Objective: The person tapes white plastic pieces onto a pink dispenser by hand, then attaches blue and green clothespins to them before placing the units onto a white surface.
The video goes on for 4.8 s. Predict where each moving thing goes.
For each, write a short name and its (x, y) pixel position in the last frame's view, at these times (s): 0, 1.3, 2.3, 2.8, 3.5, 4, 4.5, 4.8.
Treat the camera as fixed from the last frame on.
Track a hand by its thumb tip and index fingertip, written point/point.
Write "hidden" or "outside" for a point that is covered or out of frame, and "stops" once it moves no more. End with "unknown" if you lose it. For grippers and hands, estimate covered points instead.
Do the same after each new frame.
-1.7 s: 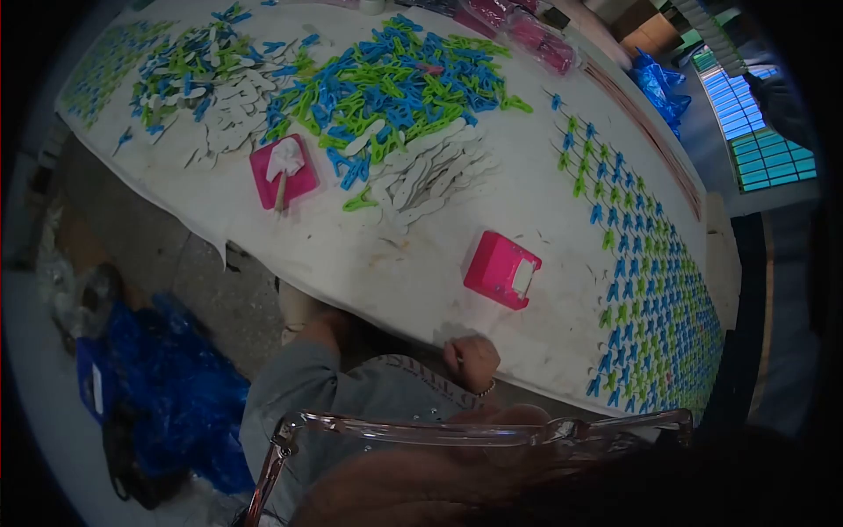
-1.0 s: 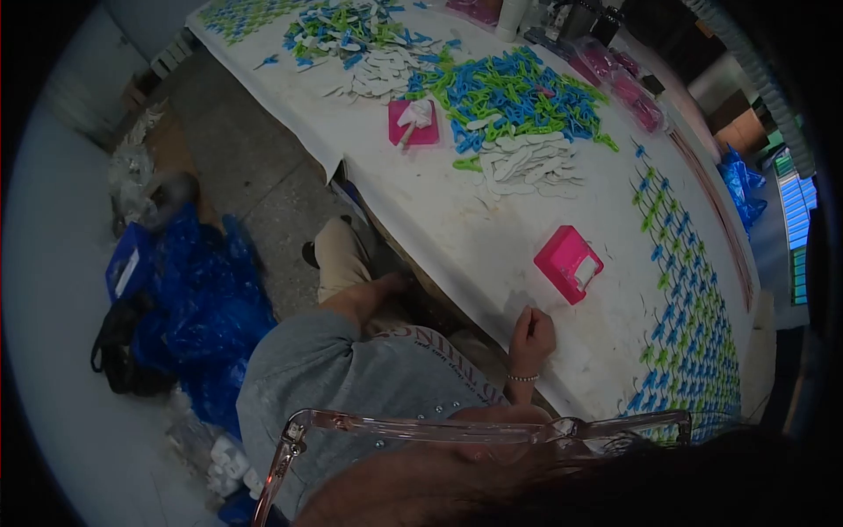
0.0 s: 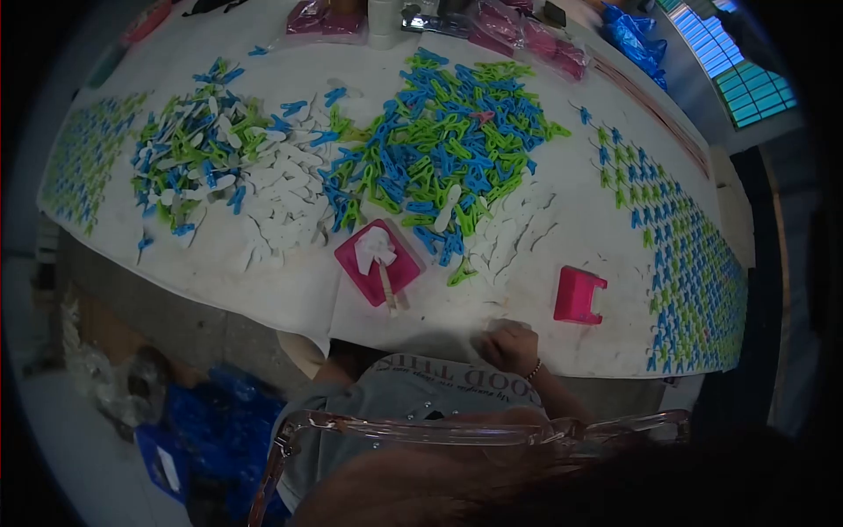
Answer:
pink square tray with white wad and stick: (378, 262) (378, 262) (378, 262) (371, 261) (202, 247) stops
pile of blue and green clothespins: (441, 145) (441, 145) (441, 145) (441, 145) (441, 145) (459, 138) (450, 132) (440, 138)
left hand: (415, 321)/(419, 310) (374, 416)/(378, 399) (291, 191)/(260, 173) (341, 254)/(332, 251) (179, 250)/(161, 251) (431, 198)/(428, 162) (421, 108)/(406, 87) (410, 68)/(391, 60)
right hand: (484, 338)/(494, 342) (487, 345)/(498, 349) (489, 336)/(500, 343) (489, 335)/(499, 341) (489, 339)/(499, 343) (393, 353)/(407, 344) (376, 325)/(389, 319) (386, 315)/(395, 316)

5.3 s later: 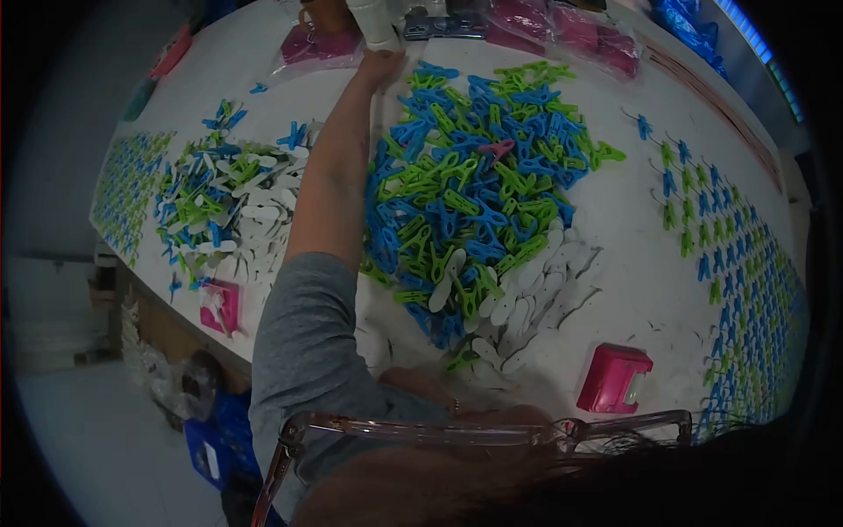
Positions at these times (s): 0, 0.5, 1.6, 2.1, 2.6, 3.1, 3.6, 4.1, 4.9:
pile of blue and green clothespins: (474, 178) (495, 179) (476, 203) (406, 173) (422, 199) (392, 184) (412, 204) (390, 175) (390, 175)
pile of white plastic pieces: (537, 296) (537, 296) (537, 296) (537, 296) (537, 296) (537, 296) (537, 296) (529, 314) (456, 337)
left hand: (405, 56)/(393, 60) (572, 94)/(568, 76) (560, 139)/(550, 97) (554, 136)/(548, 122) (399, 121)/(394, 111) (555, 115)/(557, 90) (441, 102)/(420, 75) (603, 309)/(599, 255) (462, 413)/(496, 393)
right hand: (366, 383)/(371, 384) (385, 377)/(374, 389) (365, 397)/(382, 391) (379, 413)/(372, 379) (371, 401)/(388, 398) (381, 382)/(397, 377) (369, 395)/(382, 391) (375, 404)/(370, 389) (373, 450)/(387, 441)

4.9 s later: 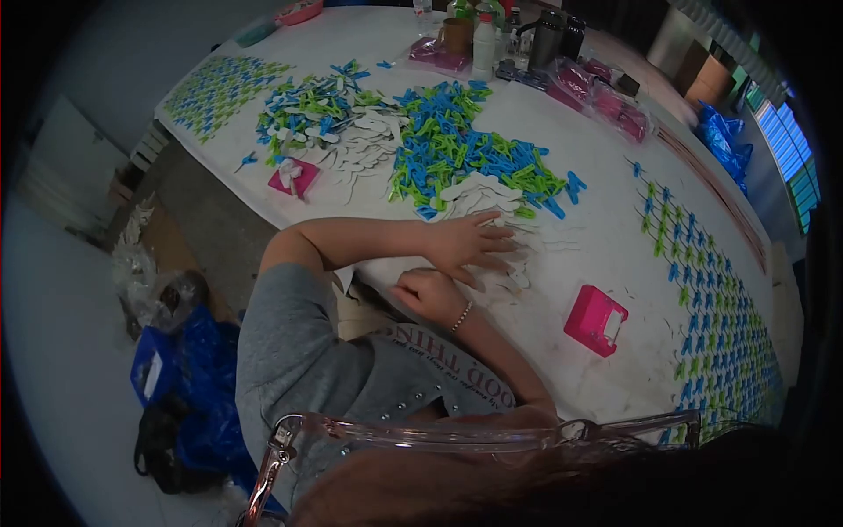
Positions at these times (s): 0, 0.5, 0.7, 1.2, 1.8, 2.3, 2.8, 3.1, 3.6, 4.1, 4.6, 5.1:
pink roller dispenser: (595, 320) (595, 320) (595, 320) (595, 320) (595, 320) (595, 320) (595, 320) (583, 312) (490, 262) (482, 255) (474, 251) (460, 254)
pile of blue and green clothespins: (472, 152) (472, 152) (472, 152) (472, 152) (472, 152) (472, 152) (472, 152) (457, 139) (468, 133) (442, 150) stops
pile of white plastic pieces: (490, 217) (476, 197) (467, 188) (458, 185) (470, 194) (478, 187) (463, 184) (451, 170) stops
flat white plastic piece: hidden hidden hidden hidden hidden hidden hidden hidden hidden hidden (527, 218) (486, 223)
left hand: (479, 281)/(509, 266) (461, 236)/(472, 235) (453, 223)/(464, 215) (497, 239)/(510, 229) (564, 257)/(565, 242) (486, 229)/(494, 226) (457, 241)/(469, 223) (403, 209)/(398, 179) (445, 176)/(451, 146) (440, 267)/(461, 225) (448, 268)/(471, 211) (482, 212)/(491, 199)
right hand: (394, 291)/(407, 291) (475, 320)/(479, 327) (502, 329)/(501, 339) (498, 326)/(501, 337) (504, 338)/(504, 347) (629, 380)/(628, 375) (650, 326)/(643, 310) (631, 314)/(625, 298) (527, 256)/(536, 244) (537, 226)/(535, 217) (539, 233)/(540, 225) (491, 247)/(494, 235)

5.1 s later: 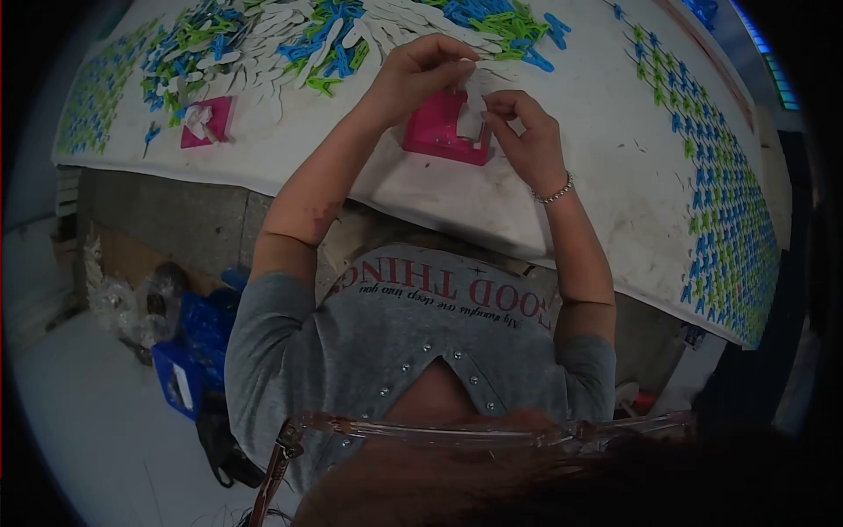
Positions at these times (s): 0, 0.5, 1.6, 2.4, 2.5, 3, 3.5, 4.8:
flat white plastic piece: (473, 90) (464, 101) (476, 115) (481, 98) (477, 93) (472, 116) (497, 118) (431, 78)
blue clothespin: (536, 61) (536, 61) (536, 61) (536, 61) (536, 61) (536, 61) (536, 61) (556, 93)
left hand: (466, 76)/(473, 57) (459, 81)/(463, 74) (447, 109)/(447, 102) (463, 103)/(463, 90) (462, 95)/(465, 76) (452, 116)/(454, 97) (469, 121)/(472, 107) (433, 107)/(421, 70)
right hand: (486, 117)/(487, 101) (478, 116)/(480, 102) (500, 127)/(494, 115) (477, 114)/(491, 87) (474, 115)/(485, 89) (493, 128)/(489, 105) (519, 124)/(516, 98) (557, 106)/(565, 86)

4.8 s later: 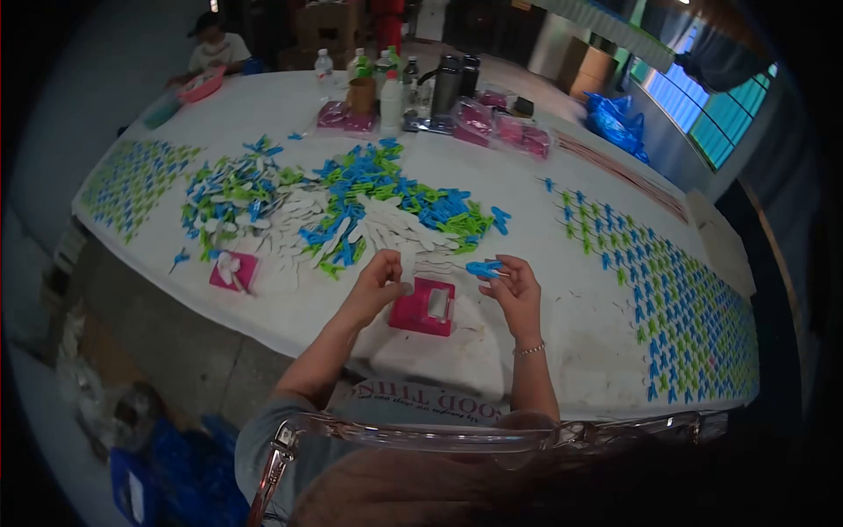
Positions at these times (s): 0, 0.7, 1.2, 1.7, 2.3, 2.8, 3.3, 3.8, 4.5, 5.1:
flat white plastic piece: (407, 269) (416, 263) (421, 266) (510, 227) (542, 196) (546, 195) hidden hidden hidden hidden
blue clothespin: (485, 269) (437, 281) (433, 283) (519, 236) (548, 197) stops
left hand: (408, 289)/(401, 263) (412, 287)/(409, 260) (414, 289)/(413, 264) (388, 248)/(381, 238) (387, 248)/(383, 245) (388, 249)/(384, 247) (383, 244)/(381, 240) (375, 243)/(372, 237) (420, 262)/(428, 258) (417, 272)/(421, 268)
right hand: (486, 278)/(491, 263) (451, 299)/(455, 281) (447, 299)/(449, 279) (524, 240)/(522, 240) (549, 200)/(549, 201) (551, 198)/(553, 198) (507, 185)/(512, 184) (436, 239)/(436, 233) (443, 293)/(440, 284) (440, 297)/(438, 289)

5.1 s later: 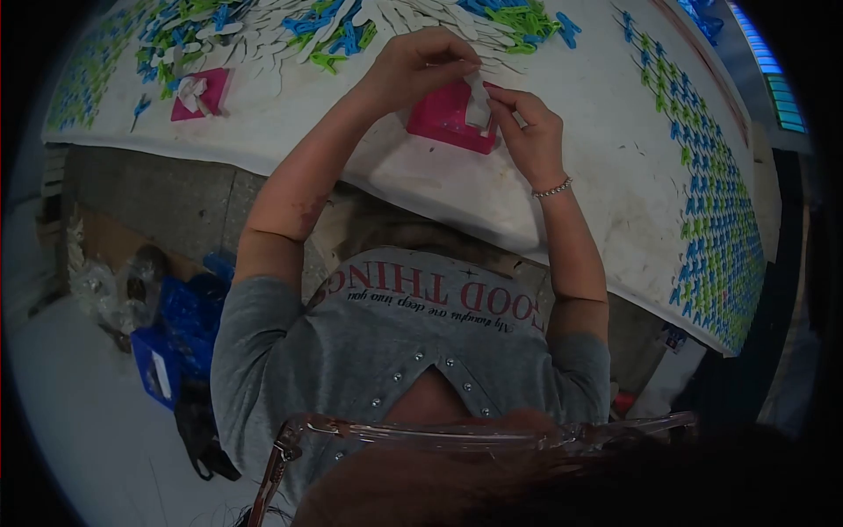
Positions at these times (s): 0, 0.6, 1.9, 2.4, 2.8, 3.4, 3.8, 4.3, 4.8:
flat white plastic piece: (477, 91) (479, 98) (485, 98) (491, 108) (514, 109) (468, 68) (448, 60) (495, 45) (503, 51)
blue clothespin: (568, 38) (568, 38) (568, 38) (568, 38) (568, 38) (570, 31) (579, 34) (544, 81) (524, 77)
left hand: (465, 66)/(472, 61) (450, 82)/(451, 76) (477, 91)/(487, 66) (459, 103)/(469, 86) (481, 110)/(489, 93) (460, 88)/(460, 61) (445, 79)/(443, 48) (489, 76)/(490, 39) (491, 84)/(495, 42)
right hand: (493, 106)/(491, 94) (496, 106)/(491, 95) (487, 107)/(492, 80) (503, 119)/(505, 97) (533, 118)/(532, 89) (569, 40)/(576, 30) (573, 40)/(581, 34) (558, 107)/(571, 81) (537, 102)/(550, 75)

